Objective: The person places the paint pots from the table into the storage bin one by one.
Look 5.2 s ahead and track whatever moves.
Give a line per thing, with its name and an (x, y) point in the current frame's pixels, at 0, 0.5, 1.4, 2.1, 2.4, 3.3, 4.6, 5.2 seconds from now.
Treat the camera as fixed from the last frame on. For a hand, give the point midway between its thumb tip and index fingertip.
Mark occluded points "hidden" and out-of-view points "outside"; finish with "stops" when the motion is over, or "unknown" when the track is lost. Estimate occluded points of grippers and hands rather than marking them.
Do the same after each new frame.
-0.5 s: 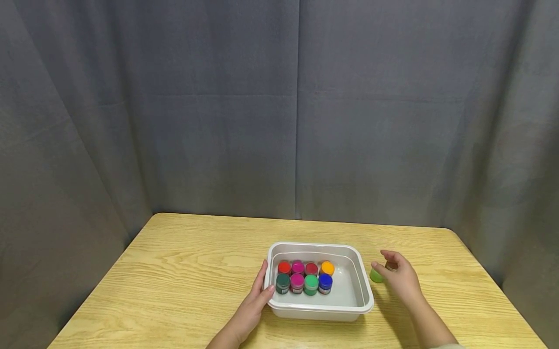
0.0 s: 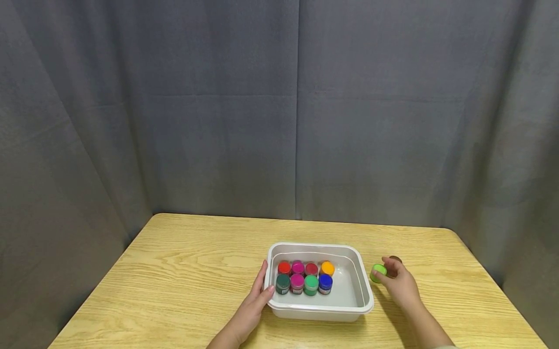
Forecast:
lime green paint pot: (378, 272) (379, 272) (378, 255) (342, 258) (326, 268) (308, 289) (305, 297) (305, 298)
right hand: (373, 260) (372, 262) (371, 245) (336, 249) (321, 258) (302, 282) (298, 283) (311, 266)

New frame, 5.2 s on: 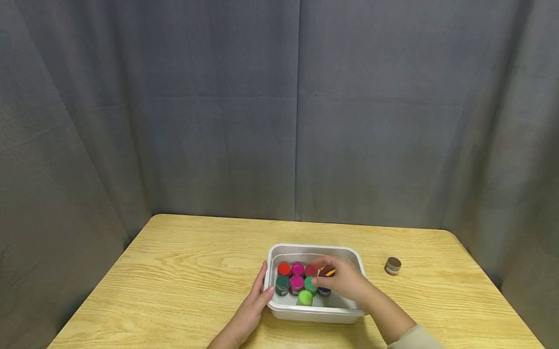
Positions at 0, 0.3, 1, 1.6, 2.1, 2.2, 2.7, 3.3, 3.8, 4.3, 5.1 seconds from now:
brown paint pot: (392, 266) (392, 266) (392, 266) (392, 266) (392, 266) (392, 266) (393, 265) (385, 255) (372, 248) (347, 258) (327, 284)
right hand: (310, 267) (325, 256) (365, 244) (382, 246) (386, 252) (387, 253) (386, 254) (379, 245) (366, 237) (340, 249) (318, 276)

